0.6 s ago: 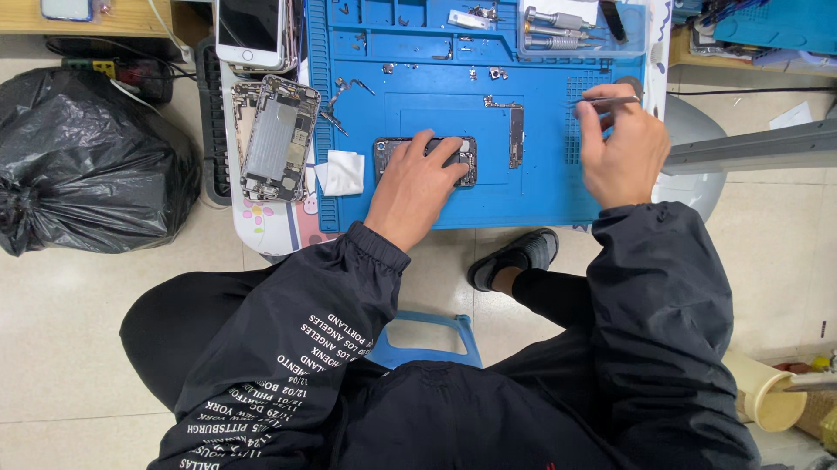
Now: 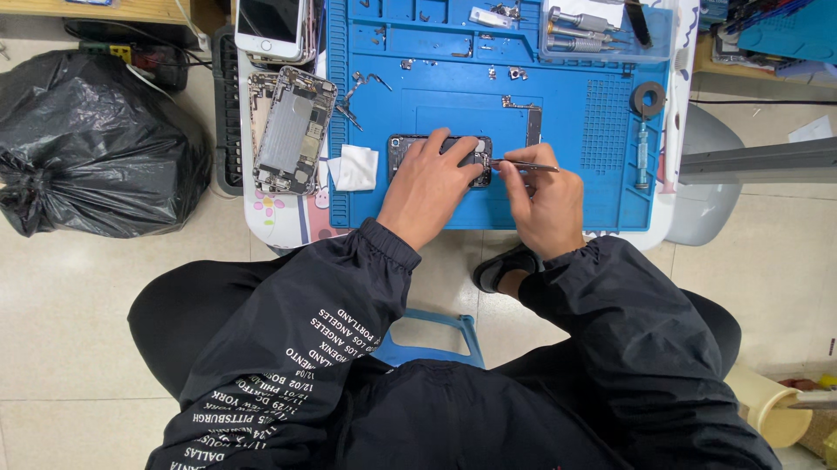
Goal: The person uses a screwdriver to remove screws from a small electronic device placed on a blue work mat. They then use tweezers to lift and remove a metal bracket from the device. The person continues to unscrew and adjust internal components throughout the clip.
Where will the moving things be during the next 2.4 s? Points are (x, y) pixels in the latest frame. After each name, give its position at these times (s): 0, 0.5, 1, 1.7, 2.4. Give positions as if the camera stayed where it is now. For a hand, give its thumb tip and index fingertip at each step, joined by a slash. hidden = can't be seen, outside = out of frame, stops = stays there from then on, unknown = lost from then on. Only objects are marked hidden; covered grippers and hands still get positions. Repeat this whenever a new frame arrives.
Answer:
metal tweezers: (524, 166) (521, 163) (520, 161) (518, 164) (556, 142)
left hand: (465, 181)/(474, 169) (463, 182)/(473, 169) (463, 182)/(474, 169) (464, 182)/(474, 168) (480, 172)/(485, 152)
right hand: (507, 164)/(509, 160) (503, 163)/(508, 159) (503, 162)/(507, 158) (501, 162)/(503, 157) (534, 142)/(529, 142)

